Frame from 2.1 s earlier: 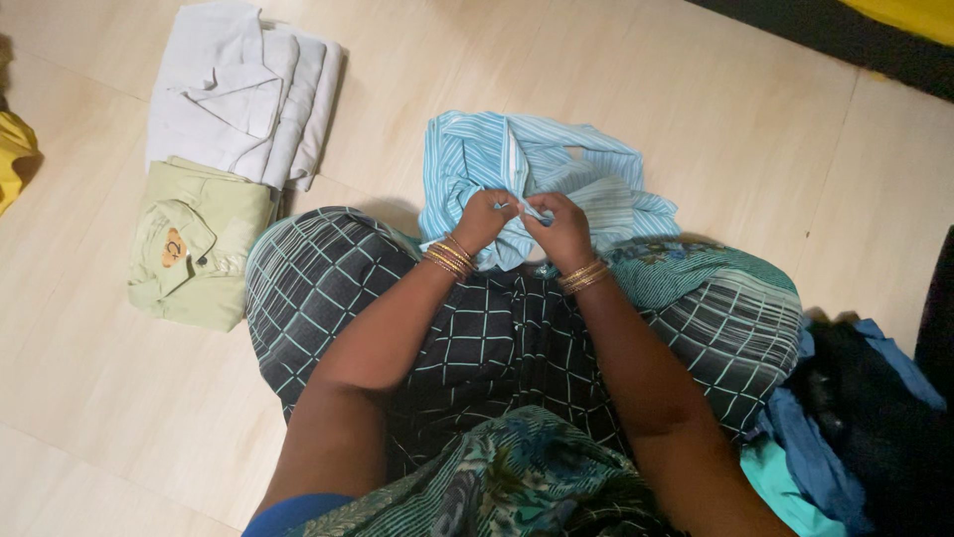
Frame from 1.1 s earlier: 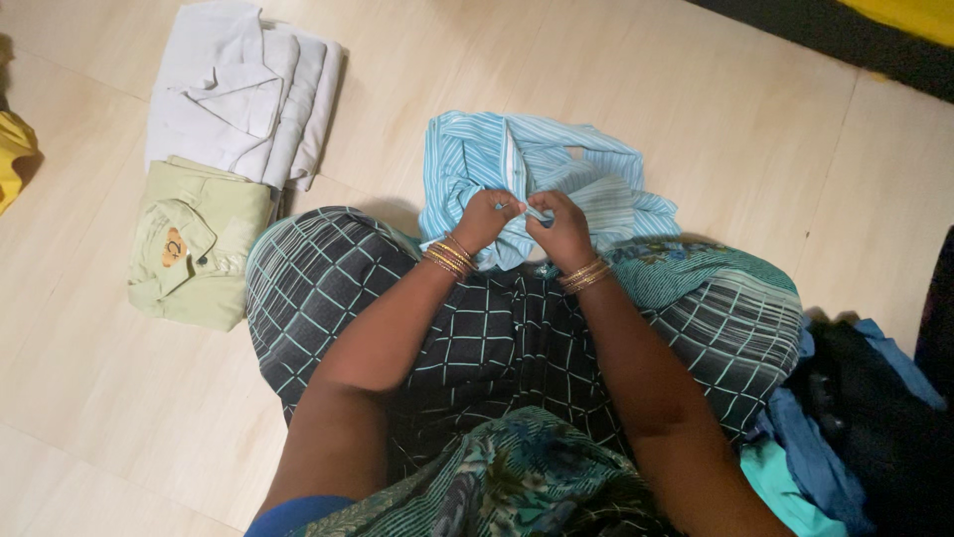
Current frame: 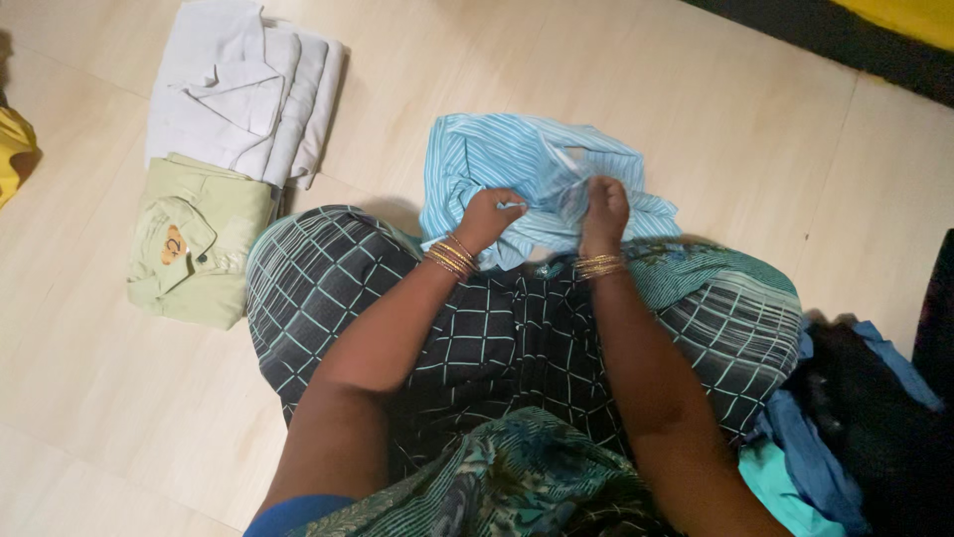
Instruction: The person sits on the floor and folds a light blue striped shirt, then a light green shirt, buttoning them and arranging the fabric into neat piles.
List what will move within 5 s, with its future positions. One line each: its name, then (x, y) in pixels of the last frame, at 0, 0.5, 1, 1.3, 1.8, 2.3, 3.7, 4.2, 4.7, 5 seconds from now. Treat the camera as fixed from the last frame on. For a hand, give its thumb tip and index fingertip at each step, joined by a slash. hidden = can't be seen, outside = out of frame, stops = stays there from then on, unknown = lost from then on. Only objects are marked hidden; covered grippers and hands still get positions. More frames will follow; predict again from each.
left hand: (523, 211)/(522, 207) (520, 203)/(520, 186) (530, 210)/(524, 215) (481, 163)/(484, 172) (464, 155)/(471, 158) (525, 192)/(523, 190) (531, 209)/(524, 208) (524, 196)/(523, 202) (528, 200)/(510, 213) (525, 197)/(519, 213)
right hand: (595, 180)/(591, 183) (593, 179)/(587, 183) (533, 209)/(542, 180) (534, 226)/(541, 206) (603, 182)/(616, 162) (532, 199)/(542, 181) (540, 203)/(537, 206) (520, 212)/(532, 206) (529, 213)/(532, 201) (535, 212)/(538, 200)

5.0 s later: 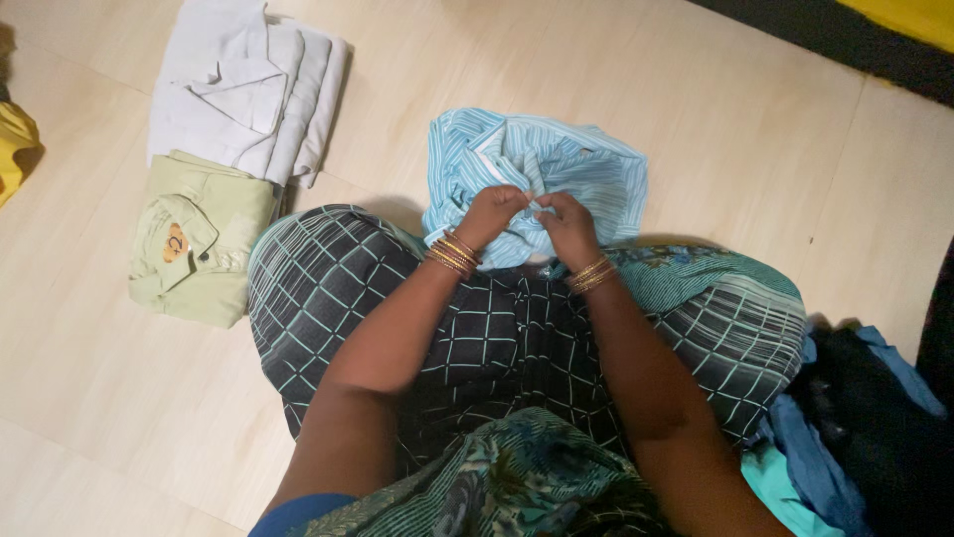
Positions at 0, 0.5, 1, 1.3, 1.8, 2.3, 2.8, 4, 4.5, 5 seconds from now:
light blue striped shirt: (535, 167) (530, 176) (535, 178) (536, 177) (534, 180) (543, 181) (573, 176) (567, 182) (554, 163) (503, 165)
left hand: (527, 199)/(521, 215) (512, 182)/(514, 185) (508, 179)/(510, 172) (512, 182)/(515, 176) (488, 165)/(490, 161) (486, 162)/(488, 159) (531, 196)/(524, 184) (510, 235)/(495, 218) (452, 147)/(453, 164) (470, 144)/(447, 119)
right hand: (536, 214)/(540, 202) (585, 177)/(630, 147) (580, 184)/(591, 166) (522, 235)/(525, 223) (539, 229)/(544, 212) (500, 251)/(507, 252) (632, 184)/(622, 164) (553, 225)/(559, 231) (618, 169)/(607, 163) (512, 241)/(542, 194)

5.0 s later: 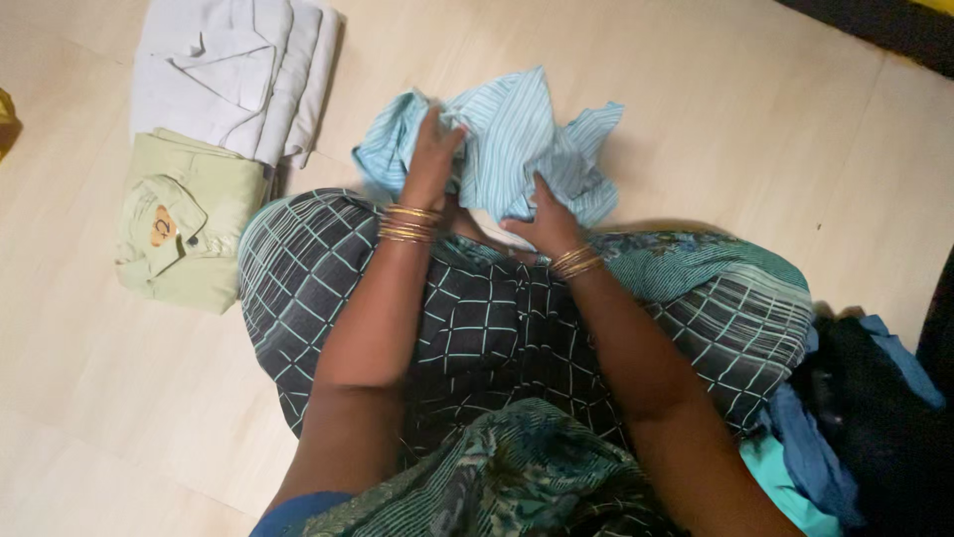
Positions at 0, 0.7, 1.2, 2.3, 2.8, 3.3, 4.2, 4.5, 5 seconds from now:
light blue striped shirt: (499, 146) (492, 148) (491, 143) (475, 146) stops
left hand: (464, 124)/(441, 97) (544, 196)/(536, 198) (485, 141)/(491, 137) (546, 183)/(539, 157) (536, 179)/(541, 168) (531, 178)/(542, 166) (537, 176)/(543, 164) (540, 184)/(536, 168) (532, 179)/(531, 169)
right hand: (508, 225)/(539, 176) (590, 159)/(585, 126) (549, 177)/(546, 171) (564, 180)/(556, 173) (577, 175)/(558, 179) (601, 167)/(598, 193) (560, 185)/(574, 171) (552, 181)/(558, 166) (548, 179)/(551, 176)

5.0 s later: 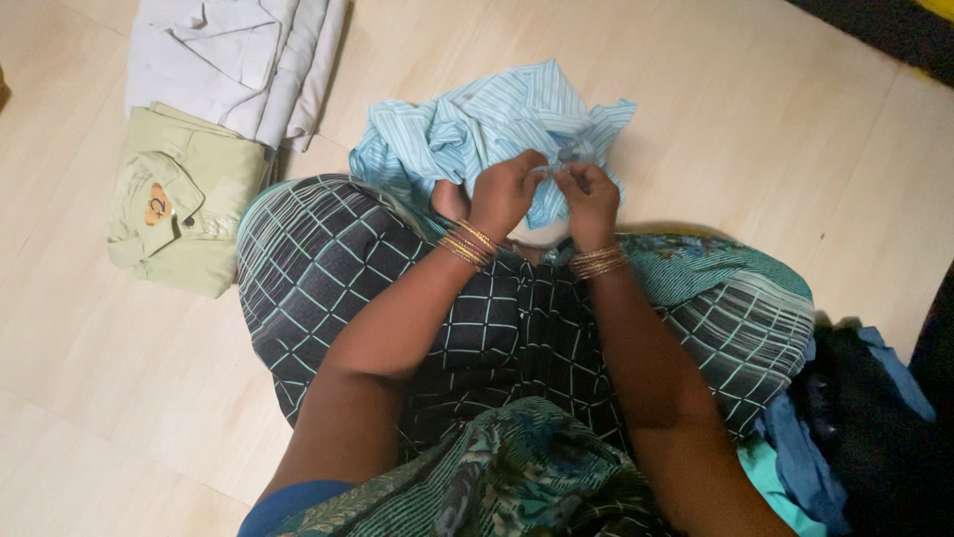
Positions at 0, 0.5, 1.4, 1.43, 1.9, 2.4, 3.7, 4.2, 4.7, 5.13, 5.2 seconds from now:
light blue striped shirt: (489, 131) (491, 130) (491, 127) (492, 126) (498, 128) (515, 139) (536, 144) (562, 126) (545, 134) stops
left hand: (544, 173)/(543, 163) (540, 172)/(542, 167) (526, 161)/(521, 162) (522, 158)/(517, 161) (512, 152)/(510, 154) (487, 134)/(486, 132) (465, 158)/(460, 149) (439, 92)/(414, 53) (491, 113)/(476, 100) (485, 115)/(487, 118) (492, 117)/(496, 123)
right hand: (558, 174)/(561, 171) (558, 174)/(556, 173) (558, 179)/(554, 174) (558, 179)/(554, 173) (583, 161)/(606, 130) (696, 138)/(687, 124) (546, 210)/(554, 184) (722, 135)/(752, 116) (512, 234)/(523, 212) (576, 166)/(573, 162) (617, 153)/(603, 151)

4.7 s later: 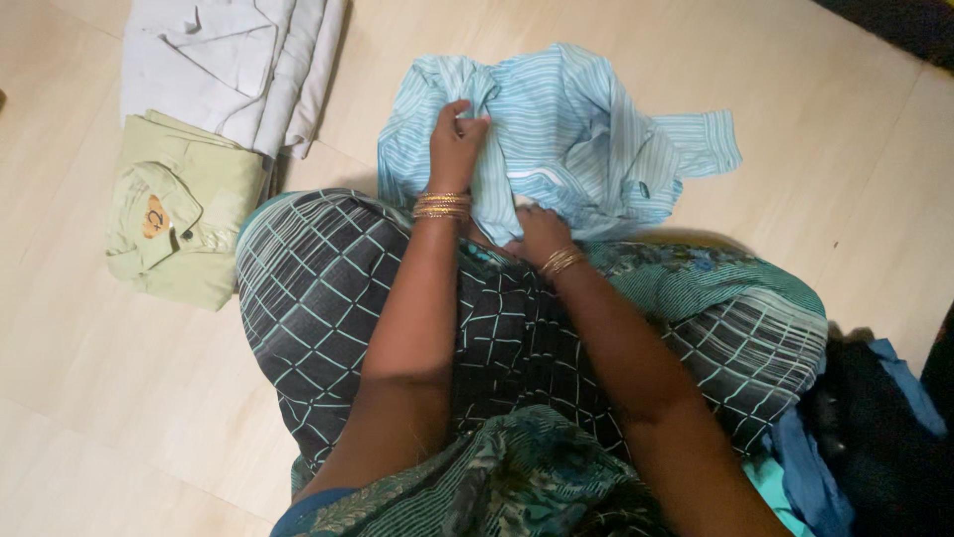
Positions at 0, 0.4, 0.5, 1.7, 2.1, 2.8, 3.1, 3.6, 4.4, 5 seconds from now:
left hand: (485, 123)/(470, 109) (479, 125)/(481, 128) (486, 127)/(490, 133) (493, 177)/(491, 173) (539, 208)/(538, 195) (537, 204)/(548, 194) (535, 204)/(543, 201) (548, 229)/(547, 190) (541, 218)/(546, 200) (544, 217)/(542, 206)
right hand: (508, 243)/(519, 221) (572, 175)/(568, 171) (612, 163)/(599, 160) (573, 205)/(573, 203) (559, 219)/(564, 199) (549, 227)/(552, 207) (549, 227)/(552, 210) (557, 220)/(555, 198) stops

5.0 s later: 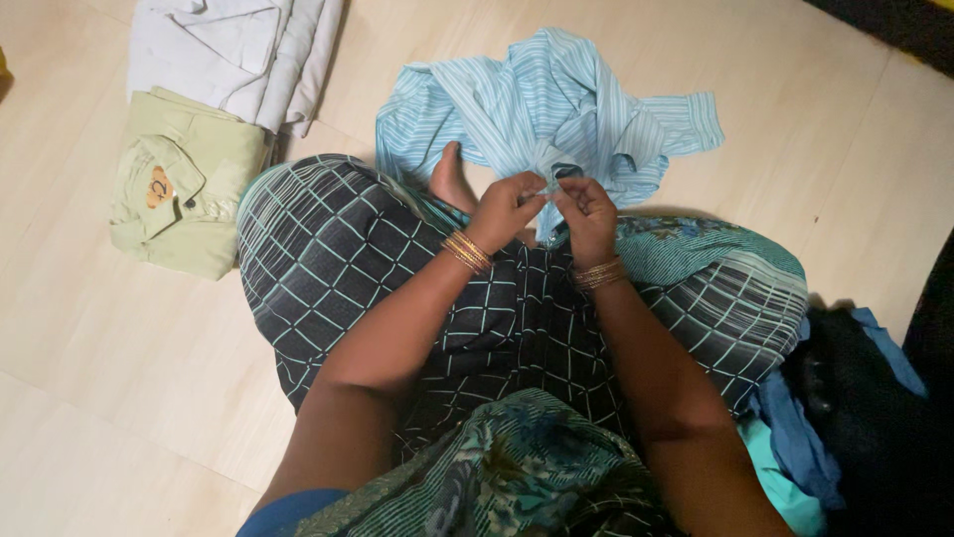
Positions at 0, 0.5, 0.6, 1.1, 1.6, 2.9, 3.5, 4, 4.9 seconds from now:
left hand: (547, 198)/(545, 187) (535, 182)/(531, 187) (537, 184)/(533, 189) (534, 183)/(532, 188) (499, 156)/(498, 165) (501, 158)/(502, 172) (520, 169)/(517, 176) (521, 182)/(519, 173) (547, 196)/(538, 168)
right hand: (558, 194)/(563, 184) (555, 197)/(557, 185) (553, 196)/(556, 187) (546, 201)/(548, 195) (565, 189)/(573, 185) (588, 189)/(594, 177) (587, 177)/(579, 188) (567, 187)/(570, 169) (543, 201)/(541, 187)

